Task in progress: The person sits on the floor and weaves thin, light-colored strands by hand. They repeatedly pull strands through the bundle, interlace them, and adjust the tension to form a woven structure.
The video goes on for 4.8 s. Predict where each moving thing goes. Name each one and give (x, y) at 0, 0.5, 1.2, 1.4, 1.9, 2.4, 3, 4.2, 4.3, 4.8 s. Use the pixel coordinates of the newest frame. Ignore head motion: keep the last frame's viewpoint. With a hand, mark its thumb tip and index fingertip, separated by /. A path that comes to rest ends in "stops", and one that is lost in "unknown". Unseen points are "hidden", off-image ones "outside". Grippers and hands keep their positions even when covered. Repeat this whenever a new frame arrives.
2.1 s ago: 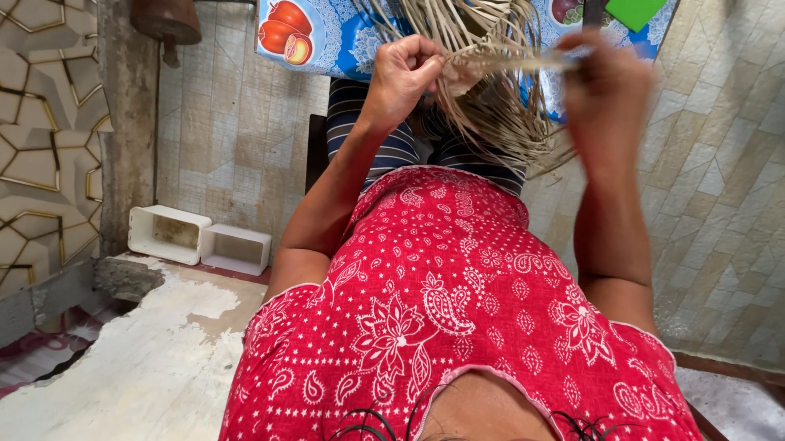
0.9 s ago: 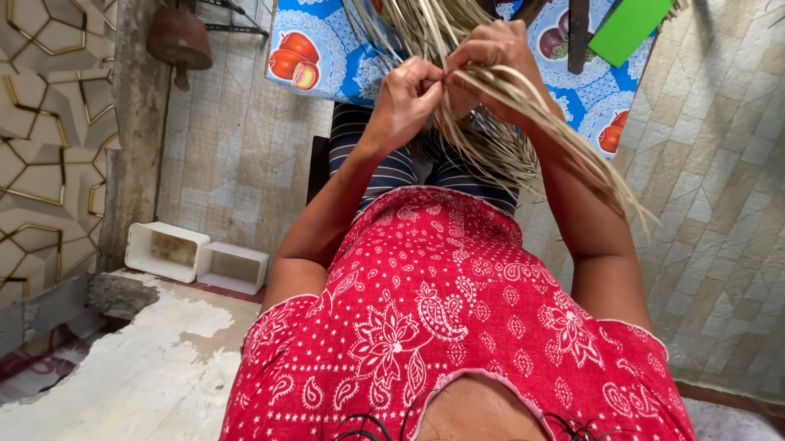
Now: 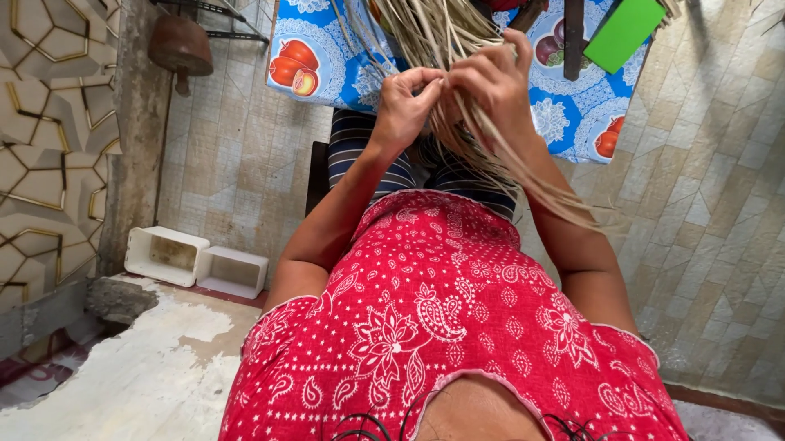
partly woven bundle of dried palm strands: (453, 86) (460, 88) (455, 89) (456, 89) (456, 93) (449, 90) (450, 97) (446, 100) stops
left hand: (446, 81)/(453, 78) (454, 84)/(459, 80) (443, 84)/(450, 88) (446, 87)/(453, 89) (443, 94)/(445, 87) (444, 92)/(453, 92) (441, 101)/(443, 92) (445, 102)/(451, 99) (447, 104)/(449, 100) (439, 96)/(445, 92)
right hand: (434, 86)/(449, 77) (450, 77)/(459, 66) (446, 94)/(452, 95) (444, 92)/(451, 87) (442, 79)/(450, 79) (447, 105)/(449, 98) (442, 84)/(445, 81) (447, 78)/(446, 77) (439, 76)/(447, 77) (461, 83)/(464, 87)

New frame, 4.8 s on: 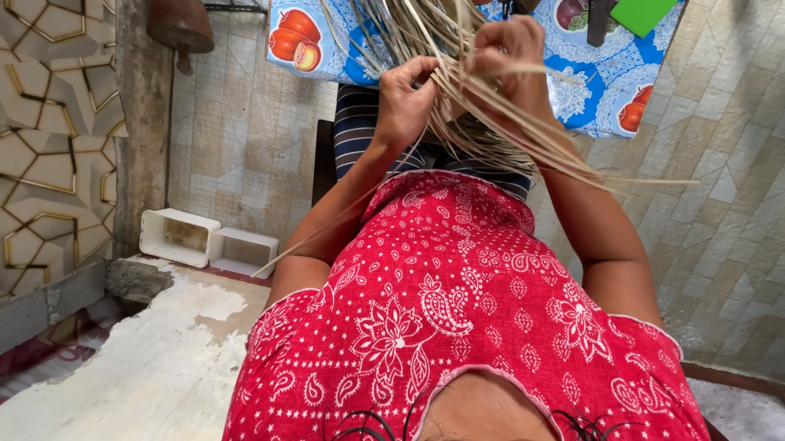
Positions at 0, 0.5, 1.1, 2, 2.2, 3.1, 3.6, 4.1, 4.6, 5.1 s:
partly woven bundle of dried palm strands: (454, 78) (453, 75) (452, 75) (454, 82) (452, 83) (446, 68) (461, 57) (468, 83) (471, 83) (465, 66)
left hand: (446, 73)/(453, 68) (453, 74)/(459, 75) (452, 80)/(457, 84) (457, 72)/(455, 80) (459, 70)/(455, 80) (463, 59)/(441, 14) (449, 48)/(457, 51) unknown
right hand: (471, 57)/(475, 61) (461, 84)/(460, 77) (461, 99)/(471, 78) (443, 63)/(448, 56) (437, 66)/(451, 55) (408, 114)/(438, 84) (427, 110)/(435, 102) (547, 121)/(555, 118) (607, 120)/(673, 95) (483, 48)/(475, 47)

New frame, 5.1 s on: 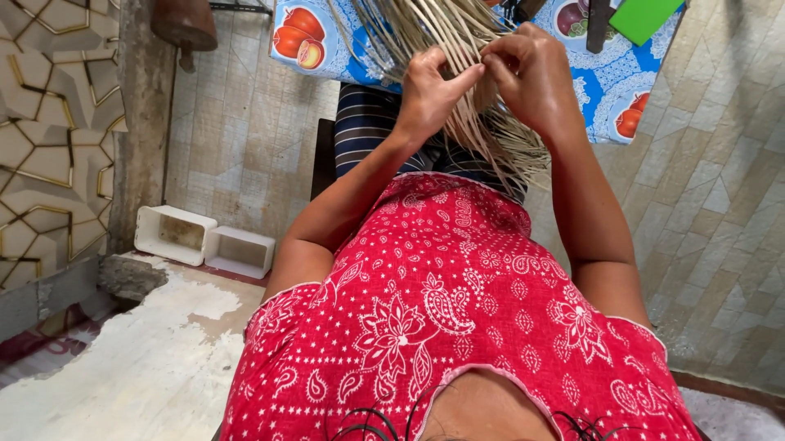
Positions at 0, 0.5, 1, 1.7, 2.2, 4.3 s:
left hand: (481, 67)/(470, 65) (476, 70)/(473, 54) (472, 50)/(469, 59) (434, 129)/(437, 146) (454, 66)/(447, 76) (454, 68)/(453, 82)
right hand: (491, 57)/(483, 55) (484, 65)/(489, 69) (325, 206)/(326, 201) (501, 95)/(497, 82) (493, 85)/(487, 130) (710, 69)/(744, 30)

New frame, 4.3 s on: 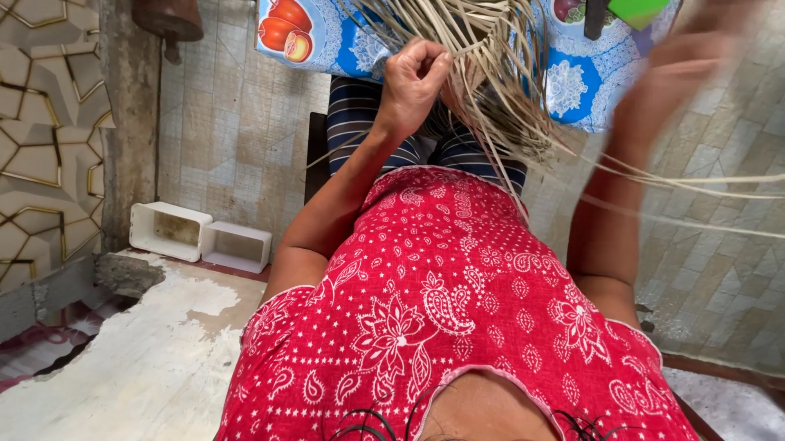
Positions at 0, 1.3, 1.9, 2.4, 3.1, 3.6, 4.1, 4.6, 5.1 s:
partly woven bundle of dried palm strands: (469, 67) (460, 67) (460, 63) (460, 68) (458, 72) (455, 76) stops
left hand: (447, 56)/(446, 71) (449, 53)/(451, 49) (454, 55)/(459, 57) (447, 62)/(448, 61) (446, 66)/(447, 77) (442, 69)/(446, 72) (443, 67)/(454, 71) (449, 70)/(454, 69) (449, 72)/(460, 77)
right hand: (714, 53)/(750, 11) (447, 42)/(454, 45) (450, 74)/(453, 68) (440, 40)/(456, 45) (443, 43)/(445, 42) (440, 70)/(450, 59) (447, 73)/(453, 65) (440, 58)/(450, 48) (453, 88)/(453, 79)

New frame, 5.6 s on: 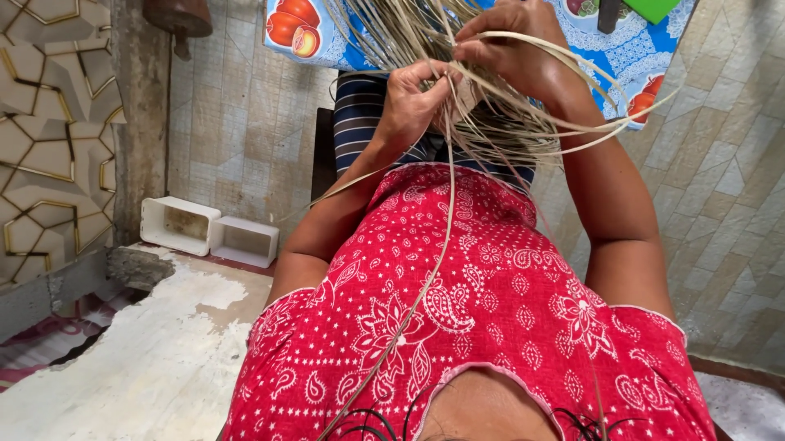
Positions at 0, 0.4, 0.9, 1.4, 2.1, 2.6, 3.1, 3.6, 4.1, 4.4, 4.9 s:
partly woven bundle of dried palm strands: (461, 81) (467, 80) (464, 79) (464, 71) (462, 75) (474, 63) (475, 55) (468, 59) (473, 64) (472, 89) (472, 89)
left hand: (457, 76)/(465, 78) (459, 75)/(466, 83) (462, 73)/(468, 79) (452, 67)/(458, 72) (465, 66)/(464, 78) (478, 43)/(482, 27) (468, 39)/(471, 33) outside outside (459, 1)/(471, 2) (489, 402)/outside
right hand: (453, 48)/(460, 44) (464, 60)/(462, 53) (451, 55)/(459, 59) (460, 97)/(459, 76) (451, 46)/(474, 39) (429, 127)/(437, 80) (445, 92)/(455, 81) (548, 129)/(535, 143) (543, 172)/(555, 180) (576, 166)/(585, 208) (541, 147)/(547, 148)

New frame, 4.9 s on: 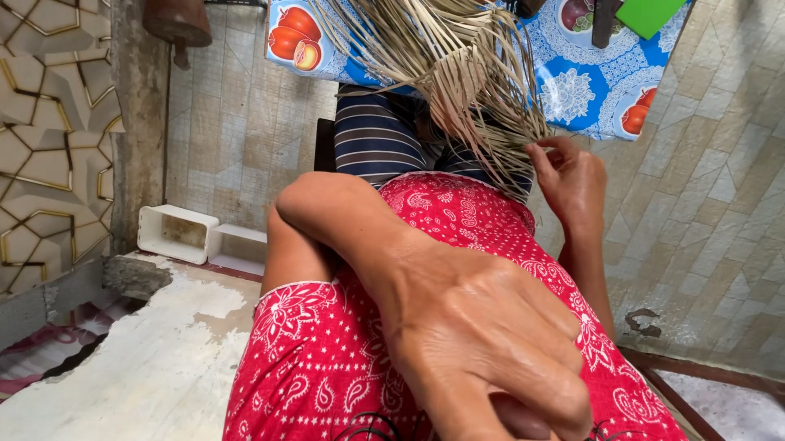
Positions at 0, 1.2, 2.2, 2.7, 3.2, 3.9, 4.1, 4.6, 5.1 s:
partly woven bundle of dried palm strands: (459, 74) (459, 74) (461, 76) (468, 77) (476, 73) (481, 64) (478, 60) (477, 67) (475, 54)
left hand: (477, 353)/(555, 394) (434, 119)/(443, 118) (450, 53)/(450, 67) (462, 65)/(468, 68) (461, 47)/(437, 74) (366, 54)/(367, 36) (255, 53)/(254, 54) (408, 40)/(403, 48) (454, 42)/(452, 58)
right hand: (532, 143)/(538, 145) (539, 119)/(540, 116) (470, 84)/(484, 82) (476, 87)/(479, 92) (378, 179)/(381, 175) (406, 143)/(402, 124) (410, 136)/(405, 119) (493, 91)/(486, 90) (498, 48)/(489, 82)

